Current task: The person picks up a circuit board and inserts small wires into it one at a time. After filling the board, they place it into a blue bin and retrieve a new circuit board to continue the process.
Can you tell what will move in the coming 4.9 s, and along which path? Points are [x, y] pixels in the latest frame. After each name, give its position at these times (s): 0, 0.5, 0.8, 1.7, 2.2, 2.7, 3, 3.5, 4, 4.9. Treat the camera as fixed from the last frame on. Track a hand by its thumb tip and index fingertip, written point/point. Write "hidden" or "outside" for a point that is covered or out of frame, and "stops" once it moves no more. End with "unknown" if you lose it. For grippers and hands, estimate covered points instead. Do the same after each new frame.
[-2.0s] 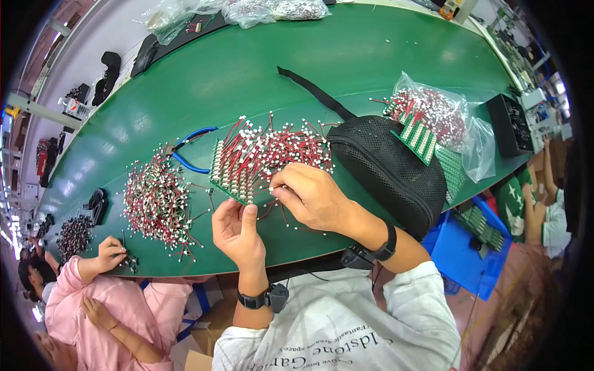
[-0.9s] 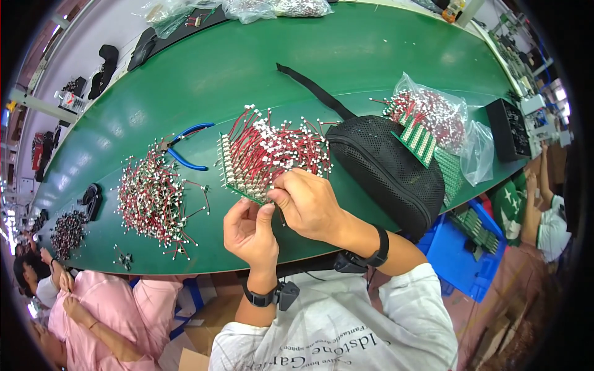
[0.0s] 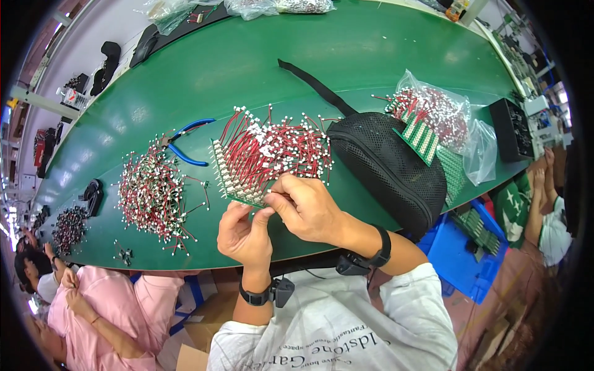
green circuit board full of red wires: [238, 174] [240, 185] [241, 180] [395, 271] [405, 274] hidden hidden hidden hidden hidden
blue plastic bin of bare circuit boards: [464, 247] [464, 247] [464, 247] [464, 247] [464, 247] [464, 247] [464, 247] [463, 246] [465, 261] [451, 263]
left hand: [268, 208]/[245, 203] [267, 220]/[245, 217] [260, 215]/[241, 210] [347, 262]/[355, 254] [351, 266]/[357, 257] [348, 261]/[351, 253] [343, 257]/[347, 249] [337, 256]/[341, 249] [332, 254]/[335, 247] [325, 261]/[328, 253]
right hand: [271, 196]/[279, 194] [274, 212]/[275, 207] [269, 209]/[272, 203] [397, 285]/[395, 273] [409, 276]/[404, 274] [425, 268]/[439, 264] [403, 258]/[408, 261] [414, 252]/[416, 253] [423, 267]/[425, 270] [416, 248]/[422, 246]

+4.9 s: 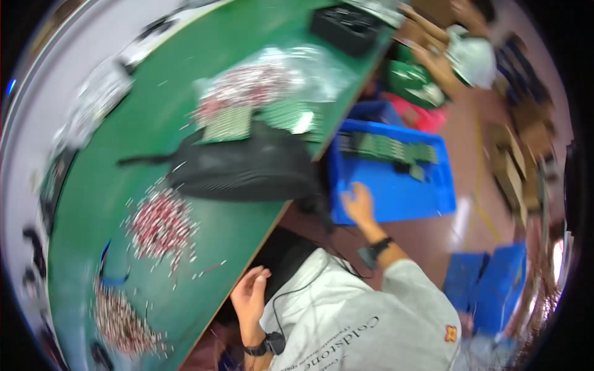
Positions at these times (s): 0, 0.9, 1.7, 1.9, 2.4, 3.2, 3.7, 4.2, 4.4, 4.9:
green circuit board with a few red wires: [227, 125] [227, 125] [199, 163] [178, 261] [165, 322] [159, 307] [155, 297] [143, 282] [146, 279] [147, 277]
small bunch of red wires with white connectors: hidden hidden hidden hidden hidden [138, 201] [141, 222] [142, 238] [150, 256] [153, 269]
left hand: [260, 279]/[259, 270] [159, 244]/[152, 234] [198, 246]/[184, 217] [183, 264]/[165, 234] [164, 323]/[149, 304] [160, 309]/[145, 290] [156, 298]/[145, 278] [153, 287]/[137, 265] [162, 283]/[140, 263] [168, 274]/[142, 266]
right hand: [343, 193]/[348, 186] [227, 349]/[221, 327] [222, 189]/[191, 126] [203, 273]/[156, 237] [158, 232]/[143, 220] [134, 201]/[131, 199] [135, 219]/[135, 221] [141, 251]/[141, 249] [149, 267]/[145, 265] [152, 279]/[149, 275]

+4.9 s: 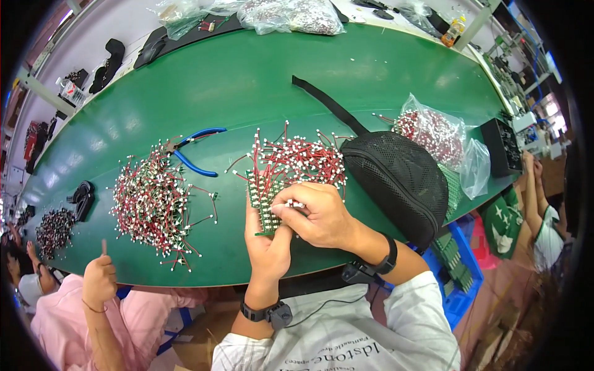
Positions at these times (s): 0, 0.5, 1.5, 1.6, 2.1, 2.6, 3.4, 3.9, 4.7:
green circuit board with a few red wires: [265, 201] [265, 205] [265, 215] [262, 214] [265, 212] [257, 212] [258, 205] [266, 207] [270, 210]
small bunch of red wires with white connectors: [291, 204] [290, 211] [289, 224] [288, 223] [287, 217] [291, 215] [308, 211] [294, 227] [292, 231]
left hand: [288, 216]/[267, 187] [285, 214]/[250, 182] [280, 226]/[251, 190] [277, 227]/[250, 190] [274, 233]/[256, 189] [268, 233]/[246, 190] [267, 220]/[244, 196] [277, 222]/[252, 195] [282, 225]/[258, 197]
right hand: [279, 210]/[278, 205] [279, 211]/[280, 205] [282, 226]/[283, 218] [282, 225]/[283, 218] [278, 220]/[284, 216] [279, 223]/[285, 216] [292, 218]/[290, 214] [287, 221]/[285, 217] [287, 225]/[288, 220]

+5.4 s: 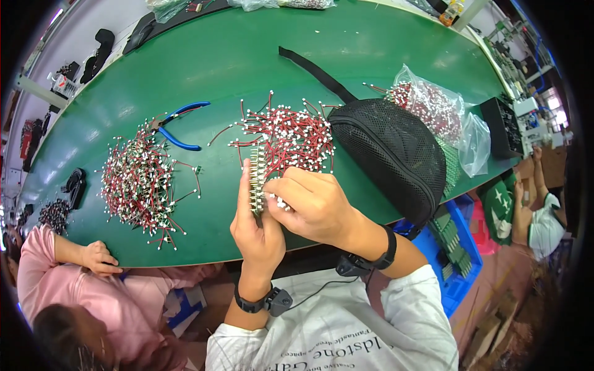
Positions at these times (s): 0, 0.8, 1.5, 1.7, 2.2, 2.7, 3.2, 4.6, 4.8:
green circuit board with a few red wires: [257, 181] [259, 184] [242, 179] [237, 177] [222, 175] [223, 173] [219, 168] [201, 174] [203, 173]
small bunch of red wires with white connectors: [279, 202] [280, 207] [279, 190] [276, 189] [283, 172] [291, 155] [270, 188] [267, 169] [265, 162]
left hand: [267, 199]/[247, 168] [268, 201]/[247, 171] [250, 197]/[229, 169] [247, 195]/[224, 169] [231, 191]/[206, 168] [231, 191]/[209, 163] [227, 182]/[202, 160] [210, 184]/[185, 166] [213, 184]/[187, 165]
right hand: [275, 196]/[274, 192] [270, 200]/[272, 197] [271, 198]/[271, 182] [269, 194]/[267, 176] [282, 171]/[282, 166] [291, 150]/[291, 149] [277, 186]/[274, 185] [270, 169]/[261, 164] [268, 159]/[263, 153]

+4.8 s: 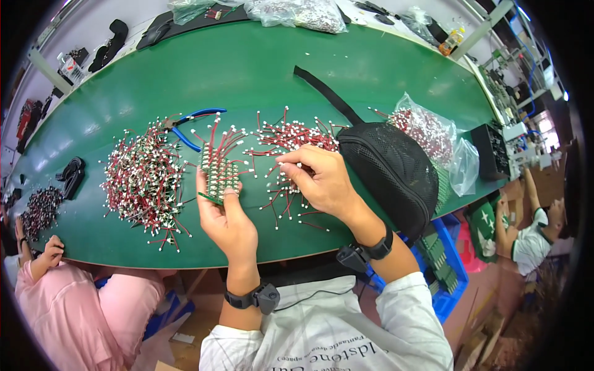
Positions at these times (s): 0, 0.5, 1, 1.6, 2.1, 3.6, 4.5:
green circuit board with a few red wires: [219, 175] [247, 168] [250, 174] [257, 177] [235, 176] [251, 178] [237, 192]
small bunch of red wires with white connectors: [283, 170] [274, 195] [277, 196] [280, 198] [277, 191] [264, 199] [290, 167]
left hand: [229, 186]/[203, 166] [259, 188]/[234, 163] [265, 191]/[240, 165] [261, 195]/[245, 163] [243, 189]/[221, 165] [263, 192]/[237, 163] [242, 198]/[222, 171]
right hand: [286, 168]/[282, 161] [265, 191]/[263, 183] [267, 191]/[265, 186] [270, 192]/[270, 189] [279, 187]/[275, 178] [267, 200]/[267, 196] [305, 168]/[288, 159]

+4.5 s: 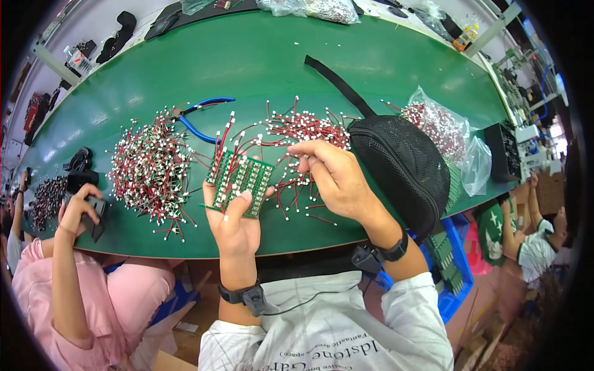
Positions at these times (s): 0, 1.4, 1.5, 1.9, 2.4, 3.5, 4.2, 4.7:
green circuit board with a few red wires: [240, 184] [262, 186] [261, 186] [261, 186] [260, 189] [232, 196] [215, 204] [231, 189]
small bunch of red wires with white connectors: [296, 160] [289, 161] [288, 162] [287, 164] [287, 171] hidden hidden hidden
single red wire with white connectors: hidden hidden hidden hidden hidden hidden [269, 202] [264, 167]
left hand: [246, 190]/[226, 162] [273, 192]/[262, 168] [273, 195]/[259, 170] [275, 191]/[258, 167] [276, 193]/[254, 165] [242, 197]/[234, 173] [223, 204]/[215, 180] [239, 190]/[231, 169]
right hand: [311, 161]/[294, 150] [289, 162]/[287, 156] [289, 163]/[286, 156] [286, 167]/[288, 160] [286, 173]/[288, 166] [288, 163]/[288, 159] [277, 204]/[276, 197] [271, 170]/[266, 164]

